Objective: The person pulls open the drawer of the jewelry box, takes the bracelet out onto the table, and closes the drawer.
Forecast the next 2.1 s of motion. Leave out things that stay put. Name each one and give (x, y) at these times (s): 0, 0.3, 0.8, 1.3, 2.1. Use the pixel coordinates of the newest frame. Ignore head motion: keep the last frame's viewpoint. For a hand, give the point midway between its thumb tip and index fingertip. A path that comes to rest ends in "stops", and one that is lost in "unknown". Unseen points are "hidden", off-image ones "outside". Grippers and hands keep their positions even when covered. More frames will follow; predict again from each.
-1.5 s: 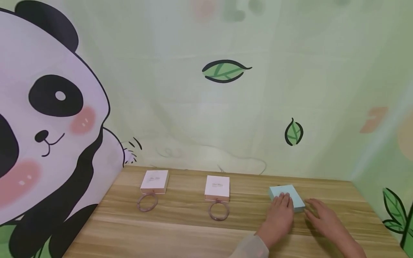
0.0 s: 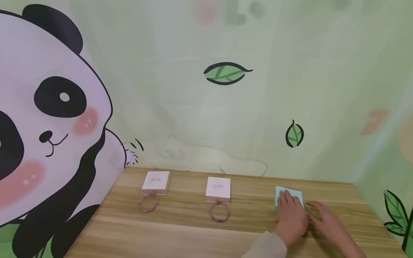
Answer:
right hand: (296, 202) (299, 202) (298, 202) (299, 201) (292, 192)

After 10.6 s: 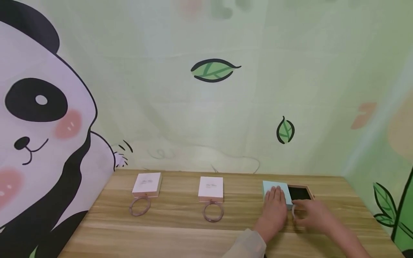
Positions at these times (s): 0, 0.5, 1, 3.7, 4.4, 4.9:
purple bracelet: (299, 213) (296, 219) (296, 221) stops
right hand: (283, 205) (279, 212) (278, 212) unknown

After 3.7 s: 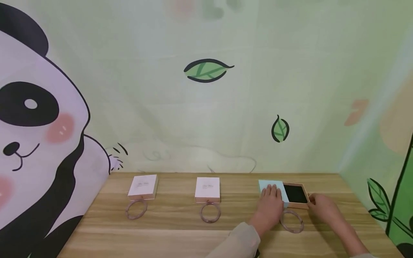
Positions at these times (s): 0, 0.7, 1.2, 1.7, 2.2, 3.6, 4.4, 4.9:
left hand: (273, 190) (272, 190) (269, 189) (269, 189) (269, 189) (274, 193) (278, 198) (274, 196)

